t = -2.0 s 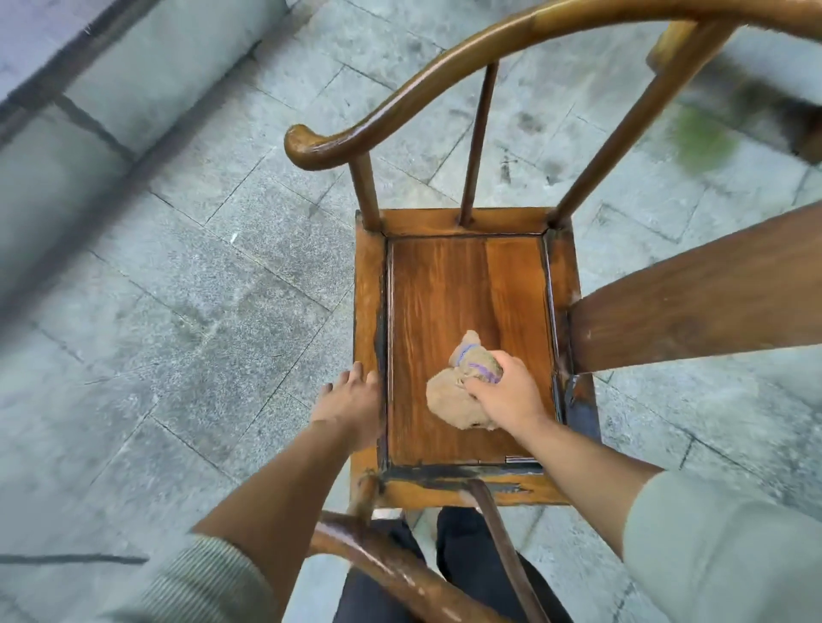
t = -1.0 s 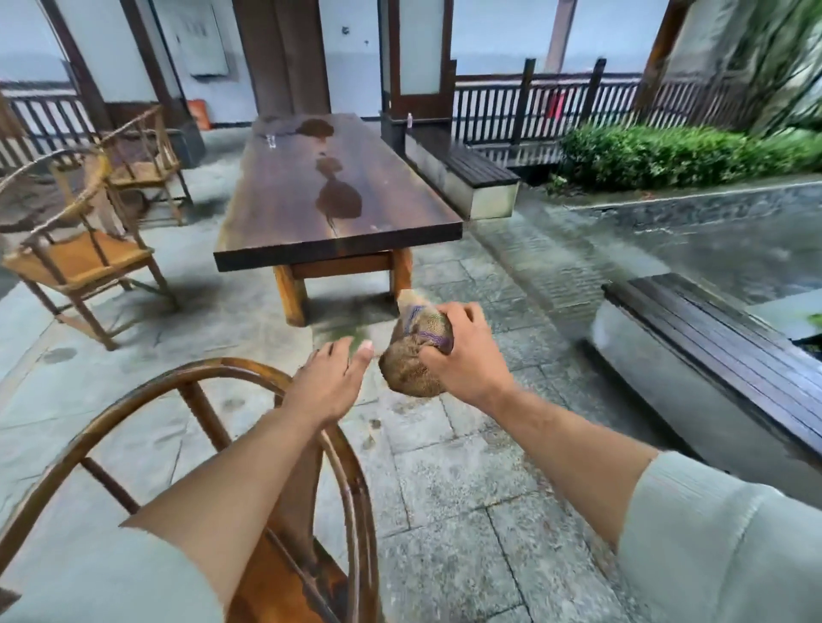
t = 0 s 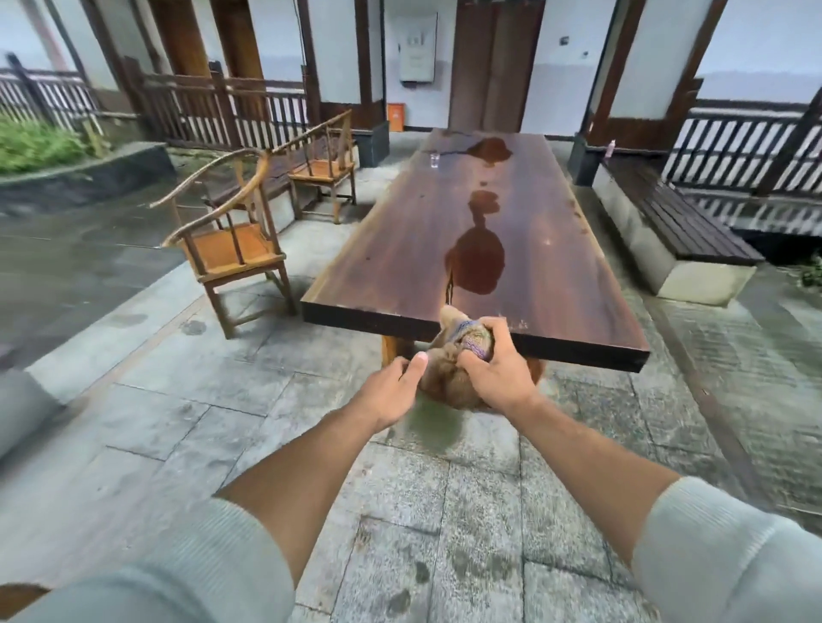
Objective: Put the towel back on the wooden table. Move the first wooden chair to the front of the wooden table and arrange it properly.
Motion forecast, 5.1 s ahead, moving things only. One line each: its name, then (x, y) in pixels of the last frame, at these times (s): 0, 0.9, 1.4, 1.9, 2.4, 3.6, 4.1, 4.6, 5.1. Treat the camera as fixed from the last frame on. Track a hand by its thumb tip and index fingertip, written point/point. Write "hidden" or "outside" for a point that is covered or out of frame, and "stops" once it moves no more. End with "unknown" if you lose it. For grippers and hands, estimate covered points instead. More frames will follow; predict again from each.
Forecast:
tan striped towel: (455, 360) (357, 254) (354, 251) (349, 278) stops
left hand: (421, 352)/(414, 372) (347, 254)/(349, 252) (335, 240)/(335, 248) (325, 276)/(315, 277) (380, 252)/(381, 251) outside unknown
right hand: (460, 351)/(471, 328) (357, 250)/(368, 241) (356, 242)/(370, 236) (362, 279)/(375, 284) (397, 266)/(404, 273) outside outside outside outside

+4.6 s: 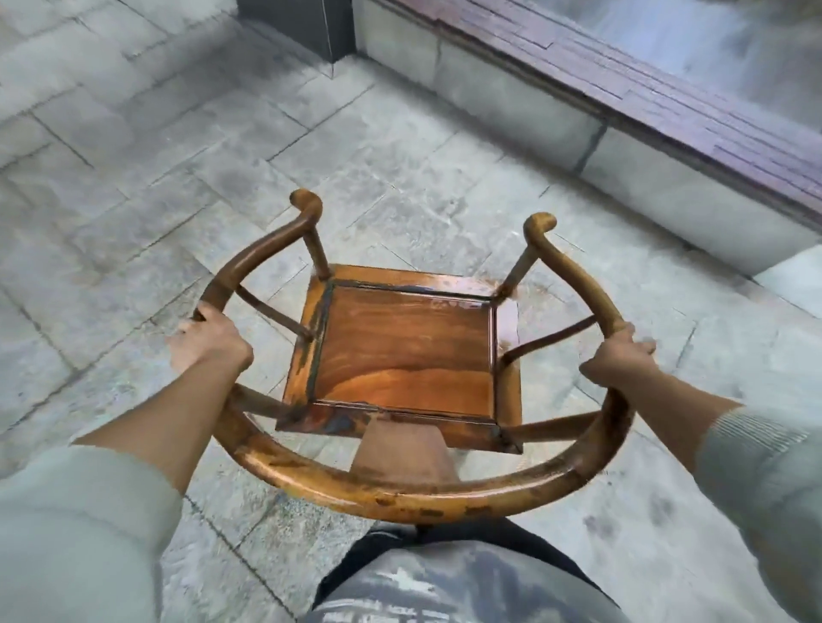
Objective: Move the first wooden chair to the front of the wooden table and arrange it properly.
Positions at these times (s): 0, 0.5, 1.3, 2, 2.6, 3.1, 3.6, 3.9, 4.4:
wooden armchair with worn dark patches: (408, 353) (392, 357) (403, 392) (408, 392) (399, 402) (476, 416) (695, 532) outside (703, 616)
left hand: (233, 348)/(197, 305) (233, 343)/(196, 299) (244, 396)/(244, 396) (246, 389)/(220, 388) (243, 386)/(217, 384) (335, 347)/(315, 340) (607, 379)/(607, 364) (671, 405)/(679, 392) (672, 423)/(681, 411)
right hand: (594, 366)/(632, 328) (589, 376)/(638, 342) (568, 416)/(570, 417) (572, 414)/(598, 421) (570, 421)/(598, 423) (645, 501)/(672, 525) outside outside outside

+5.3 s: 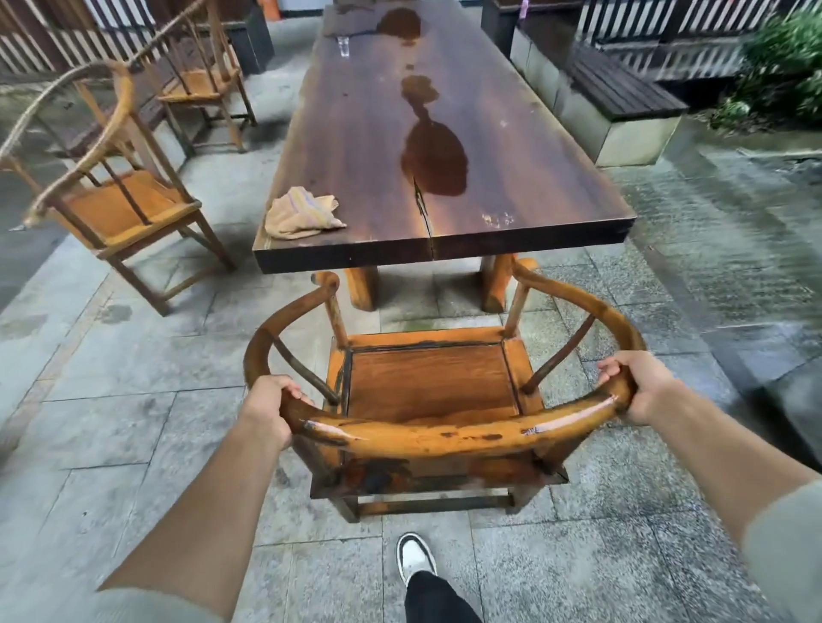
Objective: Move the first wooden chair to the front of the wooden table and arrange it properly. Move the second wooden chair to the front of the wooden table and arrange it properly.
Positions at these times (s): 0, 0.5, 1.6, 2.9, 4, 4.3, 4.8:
wooden armchair with worn dark patches: (433, 392) (435, 416) (434, 420) (440, 403) (436, 396) (427, 394) (427, 394)
left hand: (299, 394)/(287, 390) (302, 433)/(288, 431) (300, 440)/(290, 438) (325, 421)/(313, 418) (287, 393)/(313, 428) (222, 479)/(246, 509) (16, 450)/(27, 480)
right hand: (600, 373)/(617, 366) (607, 410)/(623, 401) (605, 417)/(630, 415) (613, 373)/(635, 370) (654, 390)/(603, 397) (455, 472)/(451, 480) (103, 422)/(122, 386)

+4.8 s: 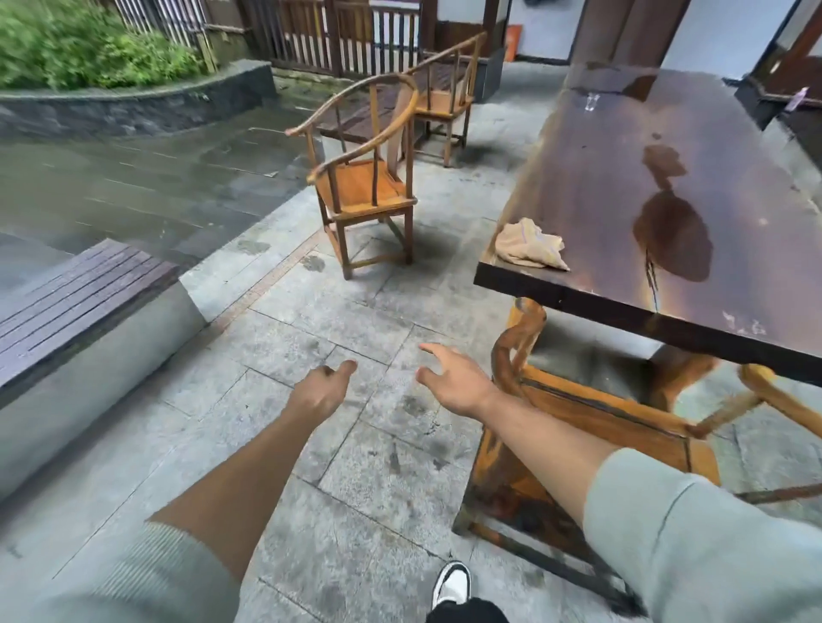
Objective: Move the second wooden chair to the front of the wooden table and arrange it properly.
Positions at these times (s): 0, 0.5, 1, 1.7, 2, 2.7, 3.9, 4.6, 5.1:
glossy round-backed wooden armchair: (362, 188) (362, 188) (362, 188) (362, 188) (362, 188) (373, 189) (371, 224) stops
left hand: (352, 352)/(336, 374) (301, 212)/(284, 211) (318, 128)/(307, 131) (401, 83)/(388, 93) (403, 76)/(400, 85) (369, 94)/(363, 98) (336, 156)/(333, 161) (331, 163)/(332, 166) (329, 166)/(333, 167)
right hand: (414, 361)/(420, 337) (350, 220)/(361, 212) (359, 127)/(372, 124) (413, 82)/(417, 80) (412, 71)/(411, 67) (380, 80)/(372, 82) (315, 130)/(301, 123) (308, 131)/(306, 128) (309, 132)/(302, 127)

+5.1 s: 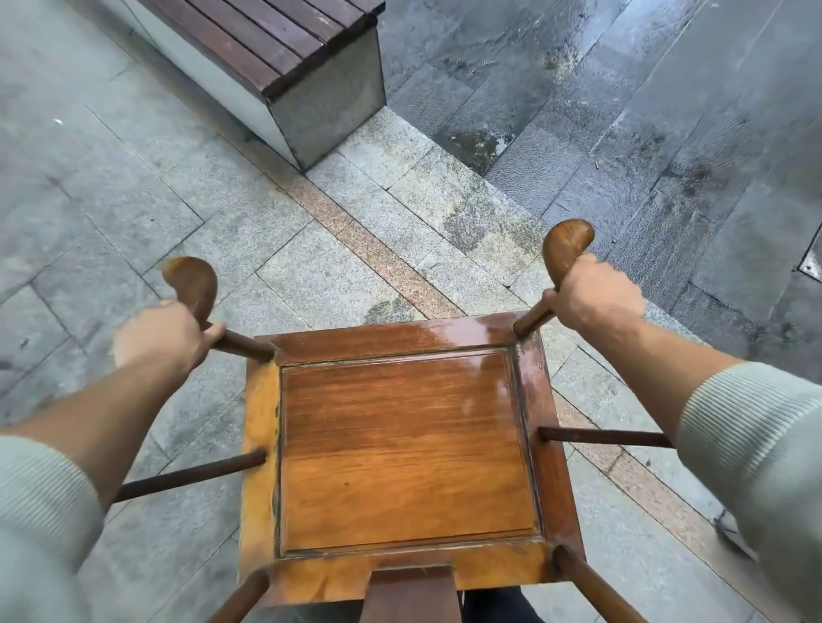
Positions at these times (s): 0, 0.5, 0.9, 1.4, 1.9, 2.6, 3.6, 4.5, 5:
glossy round-backed wooden armchair: (405, 452) (401, 453) (404, 454) (408, 456) (401, 472) (350, 509) (207, 615) outside outside
left hand: (221, 323)/(173, 328) (212, 330)/(154, 333) (232, 322)/(185, 345) (217, 318)/(175, 335) (171, 377)/(127, 396) outside outside outside outside
right hand: (547, 292)/(592, 269) (544, 279)/(584, 268) (551, 284)/(587, 274) (551, 288)/(586, 279) (510, 302)/(545, 290) (283, 333)/(306, 301) outside outside outside

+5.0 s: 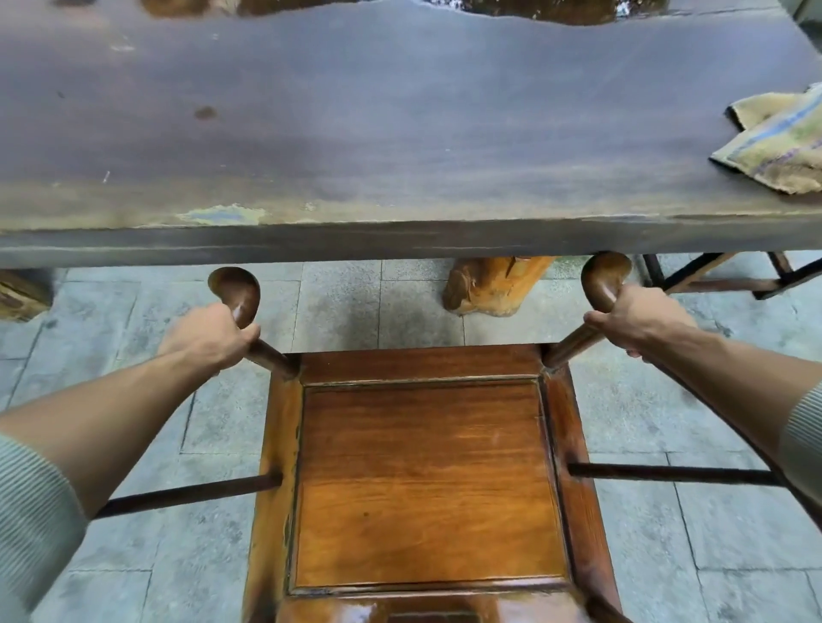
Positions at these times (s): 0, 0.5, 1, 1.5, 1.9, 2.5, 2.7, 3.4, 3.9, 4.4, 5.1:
left hand: (259, 324)/(228, 346) (259, 322)/(220, 330) (312, 421)/(300, 392) (315, 616)/(249, 535) unknown
right hand: (586, 311)/(623, 327) (589, 311)/(629, 307) (537, 403)/(545, 351) (489, 602)/(497, 472) unknown

